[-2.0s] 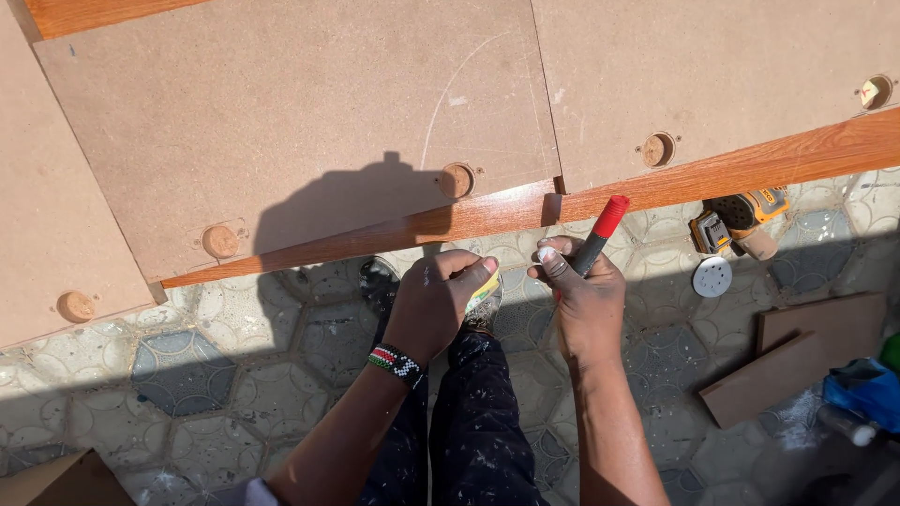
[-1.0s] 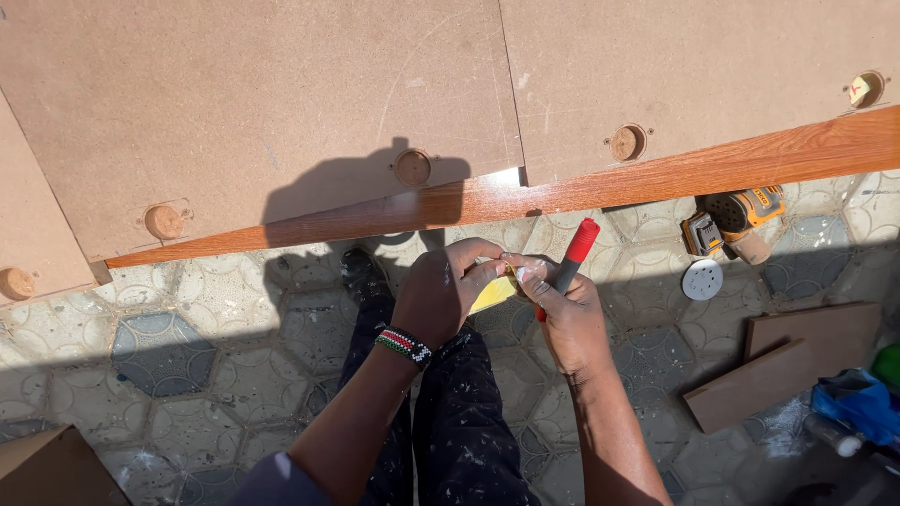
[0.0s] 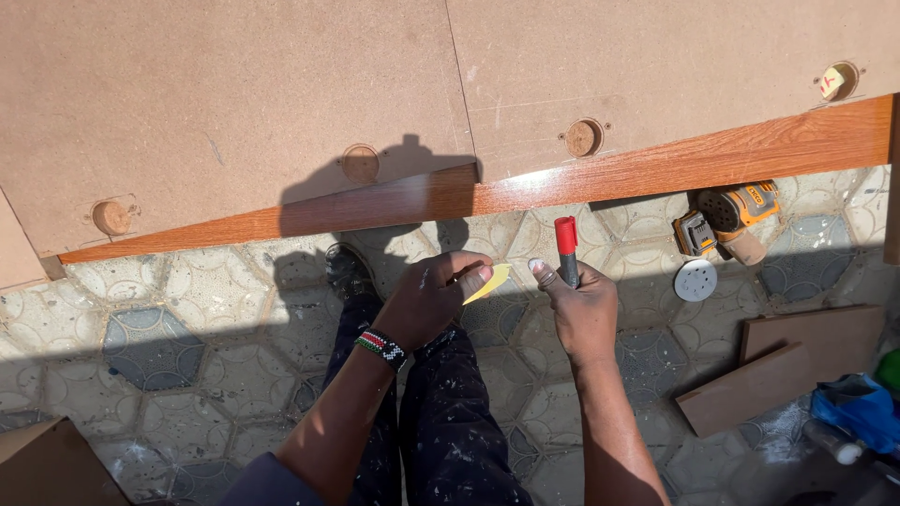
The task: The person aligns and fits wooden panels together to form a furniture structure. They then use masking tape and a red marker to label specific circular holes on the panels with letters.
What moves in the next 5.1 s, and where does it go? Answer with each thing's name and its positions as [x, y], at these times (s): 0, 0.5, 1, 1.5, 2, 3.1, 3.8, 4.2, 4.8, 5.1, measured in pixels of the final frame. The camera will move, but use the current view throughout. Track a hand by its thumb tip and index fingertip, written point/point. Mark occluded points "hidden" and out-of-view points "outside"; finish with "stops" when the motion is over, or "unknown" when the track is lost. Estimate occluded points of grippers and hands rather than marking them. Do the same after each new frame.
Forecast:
black marker with red end: [567, 259] [522, 261] [448, 240] [383, 250] [361, 275] [378, 133] [398, 125] [401, 122] [394, 230] [415, 230]
yellow masking tape roll: [487, 284] [449, 271] [370, 269] [307, 272] [257, 256] [335, 248] [331, 261] [334, 260] [332, 316] [343, 366]
small piece of yellow tape: hidden hidden [416, 269] [346, 269] hidden hidden [380, 159] [378, 159] [362, 161] [362, 161]
left hand: [484, 266]/[490, 260] [473, 290]/[474, 254] [385, 284]/[389, 274] [323, 283]/[322, 285] [266, 263]/[264, 289] [320, 221]/[335, 256] [309, 215]/[331, 240] [310, 213]/[329, 240] [347, 244]/[352, 255] [356, 218]/[356, 295]
right hand: [539, 269]/[540, 288] [484, 280]/[491, 275] [395, 275]/[406, 257] [336, 279]/[353, 257] [319, 277]/[329, 267] [398, 167]/[407, 145] [384, 156]/[421, 142] [385, 152]/[419, 133] [399, 208]/[394, 225] [405, 210]/[411, 214]

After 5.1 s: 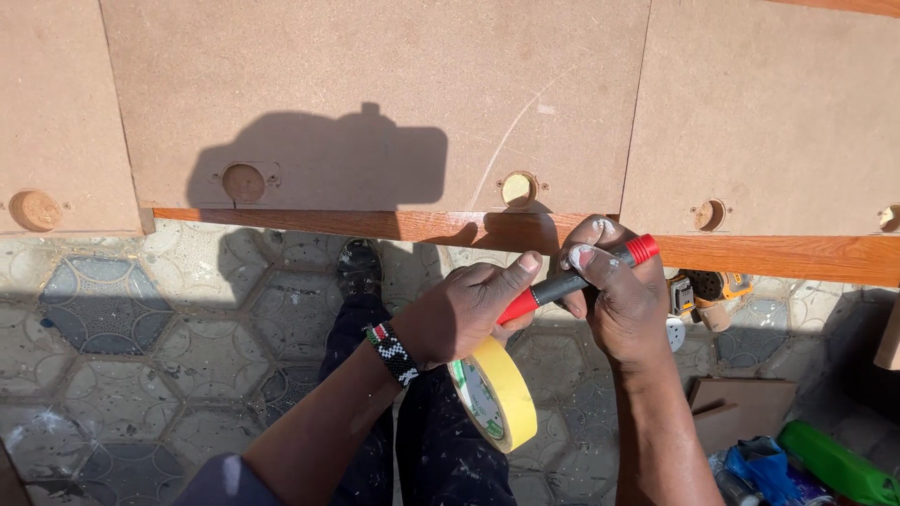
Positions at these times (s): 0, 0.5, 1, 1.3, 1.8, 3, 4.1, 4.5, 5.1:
black marker with red end: [584, 274] [632, 197] [576, 197] [572, 197] [581, 192] [586, 191] [405, 376] [389, 365] [284, 295]
red marker cap: [517, 306] [475, 289] [488, 222] [493, 223] [492, 224] [492, 226] [218, 228] [218, 210] [118, 232]
yellow masking tape roll: [492, 394] [462, 334] [475, 300] [478, 302] [478, 302] [477, 303] [148, 305] [192, 285] [142, 292]
left hand: [536, 251]/[500, 322] [493, 259]/[463, 271] [485, 230]/[478, 202] [485, 227]/[478, 207] [483, 229]/[479, 211] [483, 231]/[478, 215] [258, 199]/[208, 232] [238, 179]/[235, 216] [81, 202]/[140, 236]
right hand: [571, 251]/[566, 254] [643, 192]/[617, 167] [531, 199]/[538, 186] [526, 195]/[534, 185] [534, 190]/[539, 184] [538, 184]/[548, 184] [396, 352]/[443, 341] [366, 347]/[390, 321] [241, 291]/[241, 272]

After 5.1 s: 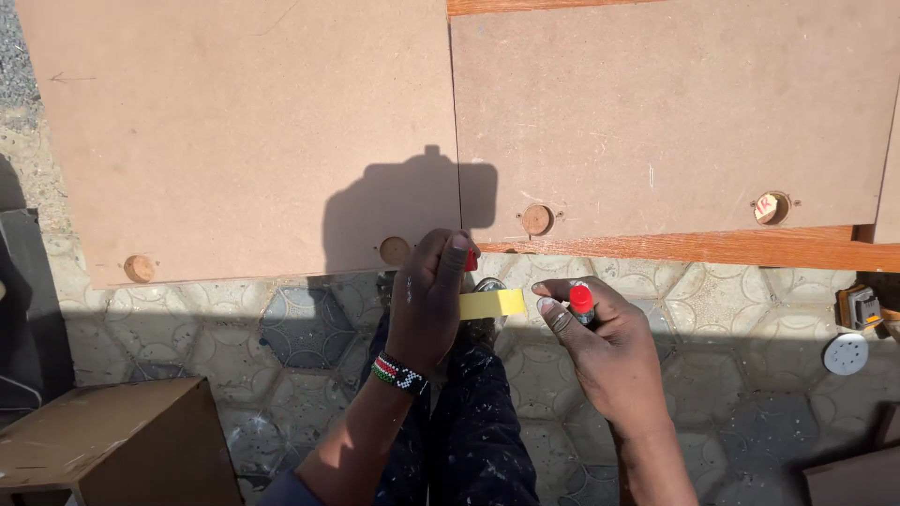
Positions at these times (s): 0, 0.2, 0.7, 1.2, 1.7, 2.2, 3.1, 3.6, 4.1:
black marker with red end: [582, 305] [576, 324] [508, 329] [410, 265] [287, 269] [337, 301] [375, 304] [382, 324] [380, 342]
red marker cap: [470, 261] [461, 293] [450, 332] [362, 298] [257, 329] [285, 345] [325, 349] [345, 350] [343, 351]
yellow masking tape roll: [488, 305] [484, 327] [475, 385] [400, 341] [297, 353] [312, 361] [356, 346] [342, 321] [345, 316]
left hand: [459, 241]/[473, 264] [443, 278]/[468, 291] [431, 311]/[456, 329] [338, 281]/[384, 283] [266, 335]/[278, 339] [298, 357]/[304, 322] [354, 352]/[351, 348] [357, 361]/[358, 342] [358, 360]/[359, 342]
right hand: [548, 303]/[539, 288] [568, 305]/[534, 309] [501, 329]/[513, 320] [442, 347]/[438, 291] [333, 342]/[326, 297] [333, 348]/[332, 355] [395, 354]/[400, 368] [371, 359]/[380, 344] [377, 355]/[396, 329]

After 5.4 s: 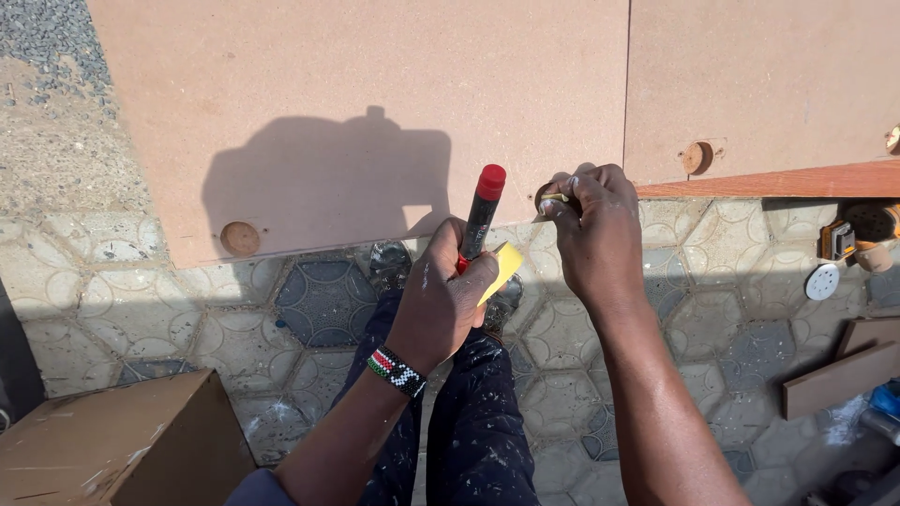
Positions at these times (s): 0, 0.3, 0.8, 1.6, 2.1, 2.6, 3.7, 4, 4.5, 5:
black marker with red end: [480, 218] [483, 215] [475, 200] [474, 184] [475, 181] [481, 182] [578, 153] [576, 151] [585, 147] [586, 147]
red marker cap: [463, 264] [464, 261] [462, 247] [458, 230] [457, 228] [458, 228] hidden hidden hidden hidden
yellow masking tape roll: [498, 273] [499, 270] [498, 261] [494, 249] [495, 251] [496, 253] [488, 238] [484, 233] stops
left hand: [490, 259]/[483, 260] [487, 256]/[483, 255] [489, 244]/[483, 243] [480, 233]/[476, 231] [476, 224]/[474, 222] [480, 223]/[477, 226] [530, 171]/[522, 170] [531, 178]/[523, 170] [537, 197]/[531, 185] [535, 198]/[526, 184]
right hand: [545, 202]/[544, 201] [546, 201]/[552, 199] [553, 193]/[604, 205] [556, 194]/[596, 206] [548, 200]/[598, 203] [569, 221]/[586, 210] [559, 230]/[557, 238] [547, 227]/[559, 232] [549, 236]/[549, 210] [543, 217]/[540, 219]

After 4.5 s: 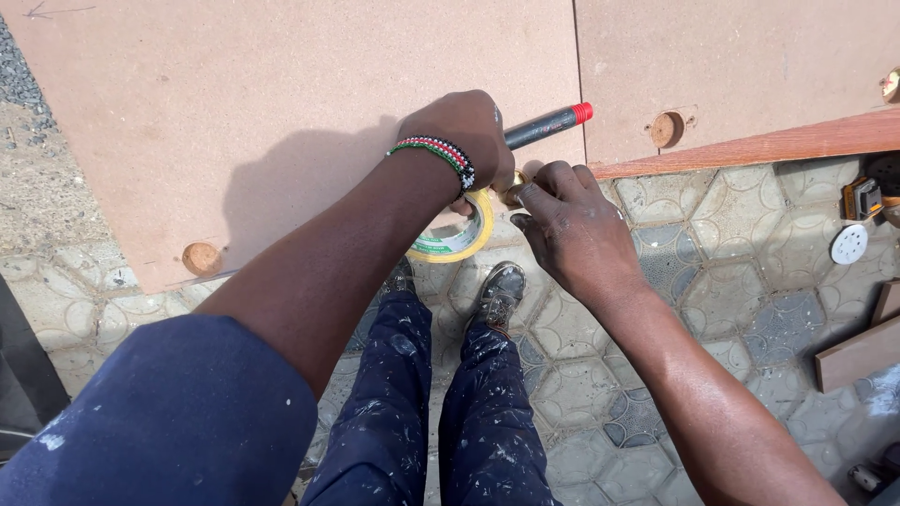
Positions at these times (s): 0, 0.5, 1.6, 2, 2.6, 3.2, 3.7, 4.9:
black marker with red end: [541, 128] [543, 127] [536, 123] [535, 123] [536, 129] [534, 125] [482, 171] [557, 251]
red marker cap: hidden hidden hidden hidden hidden hidden [444, 209] [508, 287]
yellow masking tape roll: [450, 228] [449, 223] [448, 237] [437, 229] [451, 241] [455, 238] [444, 269] [510, 316]
left hand: [498, 186]/[491, 174] [496, 187]/[486, 173] [490, 157]/[480, 162] [488, 194]/[481, 192] [487, 159]/[474, 159] [483, 160]/[472, 161] [480, 217]/[453, 236] [527, 296]/[517, 282]
right hand: [521, 224]/[518, 197] [511, 205]/[508, 207] [523, 184]/[534, 185] [524, 176]/[539, 166] [526, 182]/[516, 175] [546, 222]/[554, 222] [563, 236]/[549, 261] [545, 246]/[536, 267]

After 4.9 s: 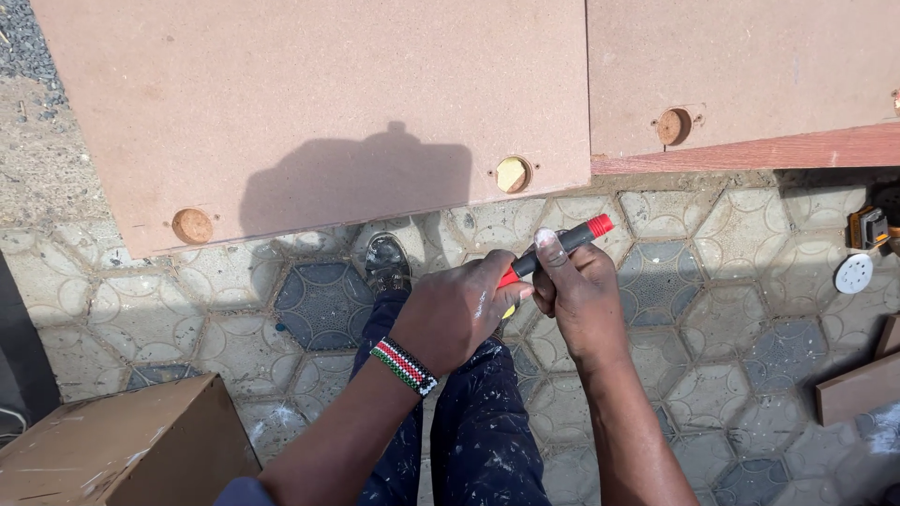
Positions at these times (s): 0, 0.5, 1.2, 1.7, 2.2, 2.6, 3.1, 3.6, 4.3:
black marker with red end: [558, 246] [626, 185] [574, 180] [580, 179] [591, 178] [603, 177] [538, 255] [536, 301] [687, 364]
red marker cap: [506, 280] [474, 274] hidden hidden [467, 236] [473, 237] [480, 260] [499, 291] [694, 334]
yellow masking tape roll: [506, 309] [481, 319] [474, 272] [475, 274] [478, 281] [487, 274] hidden hidden [664, 301]
left hand: [525, 288]/[516, 276] [500, 273]/[499, 294] [465, 194]/[478, 242] [464, 193]/[476, 241] [494, 228]/[481, 242] [502, 247]/[484, 247] [504, 273]/[488, 264] [494, 304]/[500, 284] [678, 327]/[659, 279]
right hand: [547, 242]/[537, 263] [584, 183]/[591, 165] [530, 175]/[539, 164] [532, 169]/[541, 158] [550, 162]/[556, 153] [564, 174]/[577, 162] [507, 269]/[527, 224] [528, 307]/[523, 310] [677, 369]/[680, 356]

